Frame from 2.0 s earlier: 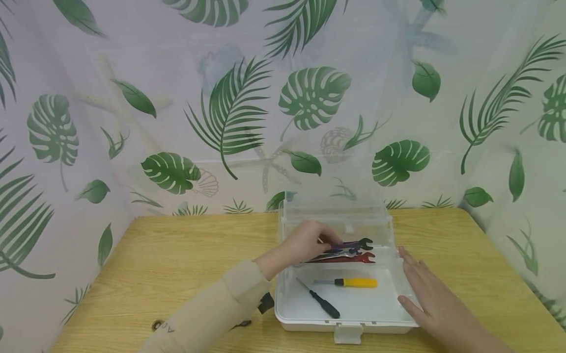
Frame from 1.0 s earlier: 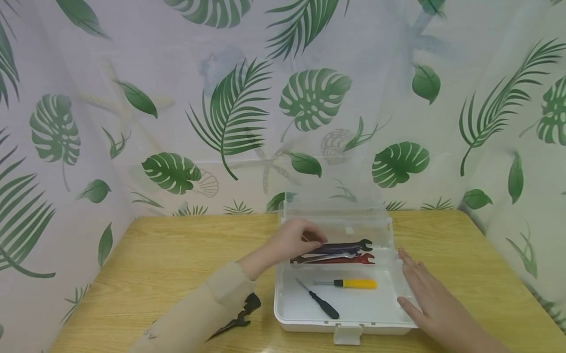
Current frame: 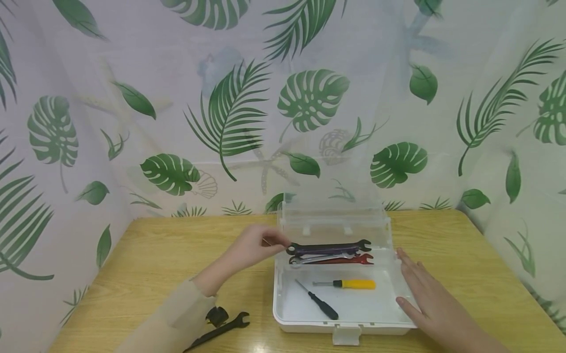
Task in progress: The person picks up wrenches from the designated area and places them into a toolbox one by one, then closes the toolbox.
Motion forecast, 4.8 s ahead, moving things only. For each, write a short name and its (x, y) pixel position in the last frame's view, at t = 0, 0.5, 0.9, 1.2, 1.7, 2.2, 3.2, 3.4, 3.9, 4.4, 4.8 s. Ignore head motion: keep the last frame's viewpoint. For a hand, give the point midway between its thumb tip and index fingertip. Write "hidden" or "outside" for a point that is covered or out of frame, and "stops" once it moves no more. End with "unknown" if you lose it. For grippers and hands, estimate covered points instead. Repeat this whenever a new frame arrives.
left hand: (295, 241) (276, 245) (260, 249) (250, 255) (235, 270) (218, 280) (210, 305) (211, 308) stops

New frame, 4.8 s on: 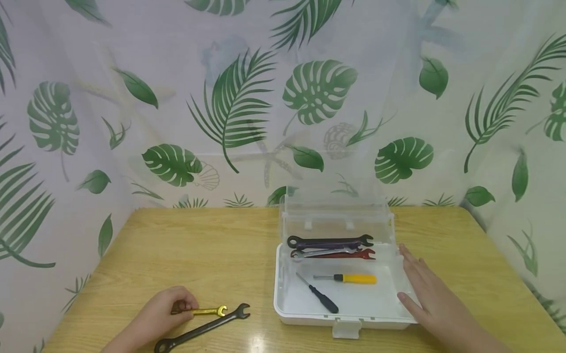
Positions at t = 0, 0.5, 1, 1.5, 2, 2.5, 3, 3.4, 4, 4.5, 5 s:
small gold wrench: (195, 312) (195, 311) (201, 306) (213, 288) (225, 262) (253, 249) (281, 244) (299, 244) (322, 237) (334, 237) (335, 240)
left hand: (212, 302) (212, 300) (217, 297) (227, 280) (239, 257) (264, 243) (288, 237) (304, 237) (324, 230) (334, 230) (335, 232)

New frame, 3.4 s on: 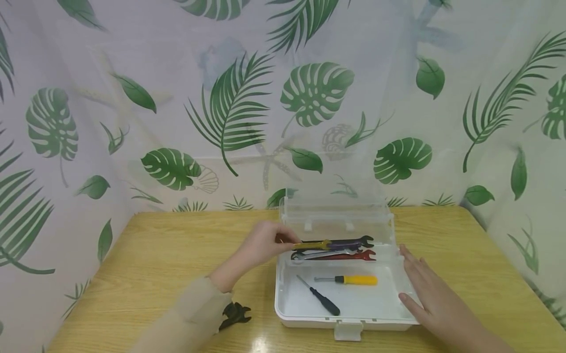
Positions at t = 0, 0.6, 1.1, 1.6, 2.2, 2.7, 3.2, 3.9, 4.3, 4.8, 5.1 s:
small gold wrench: (299, 246) (322, 238) (334, 239) (335, 241) (332, 236) (325, 231) stops
left hand: (304, 239) (324, 232) (334, 231) (335, 233) (334, 227) (329, 227) (316, 229) (297, 233) (285, 241) (271, 255) (261, 261)

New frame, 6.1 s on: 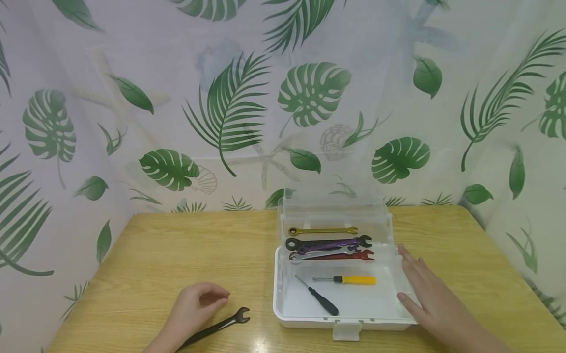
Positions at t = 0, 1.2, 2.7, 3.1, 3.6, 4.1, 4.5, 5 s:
large black wrench: (204, 333) (223, 323) (214, 322) (214, 322) (216, 320) (212, 321) (213, 313) (223, 298)
left hand: (242, 288) (239, 311) (238, 312) (238, 312) (239, 312) (241, 310) (245, 302) (254, 289)

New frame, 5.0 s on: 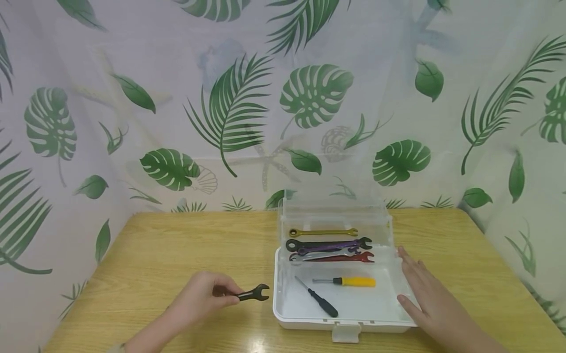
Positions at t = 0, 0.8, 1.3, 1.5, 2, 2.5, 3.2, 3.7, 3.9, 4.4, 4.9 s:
large black wrench: (224, 299) (258, 278) (281, 261) (290, 256) (308, 248) (324, 243) (336, 238) (335, 241) (334, 242) (336, 243) (345, 248)
left hand: (254, 290) (283, 270) (304, 253) (313, 248) (328, 240) (343, 236) (353, 231) (348, 233) (347, 233) (345, 232) (339, 228)

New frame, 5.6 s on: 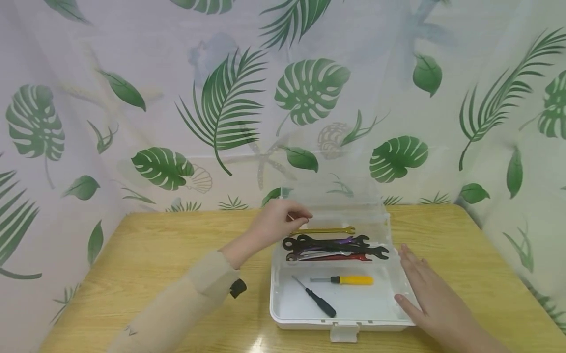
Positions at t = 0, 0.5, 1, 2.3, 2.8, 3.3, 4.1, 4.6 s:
translucent toolbox lid: (331, 192) (331, 192) (331, 192) (332, 192) (332, 193) (334, 194) (336, 201) (338, 211)
left hand: (316, 215) (298, 205) (282, 200) (288, 205) (290, 206) (291, 205) (287, 201) (286, 205)
right hand: (392, 264) (391, 249) (392, 219) (383, 208) (379, 206) (384, 205) (387, 203) (394, 207)

